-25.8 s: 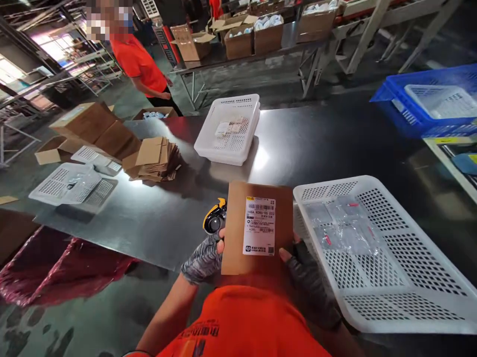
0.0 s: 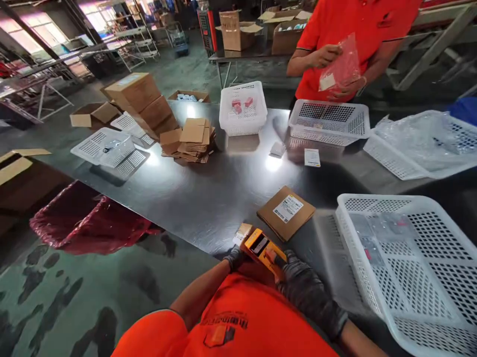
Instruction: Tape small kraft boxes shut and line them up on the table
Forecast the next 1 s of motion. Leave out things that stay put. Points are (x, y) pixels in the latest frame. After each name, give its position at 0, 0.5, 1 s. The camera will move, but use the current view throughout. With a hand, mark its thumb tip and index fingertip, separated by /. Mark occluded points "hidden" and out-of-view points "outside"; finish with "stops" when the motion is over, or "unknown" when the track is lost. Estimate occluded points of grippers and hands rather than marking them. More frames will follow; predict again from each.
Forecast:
yellow tape dispenser: (265, 252) (255, 245) (291, 294)
small plain kraft box: hidden (238, 241) (256, 248)
right hand: (276, 276)/(266, 259) (261, 263)/(255, 244) (310, 335)/(299, 303)

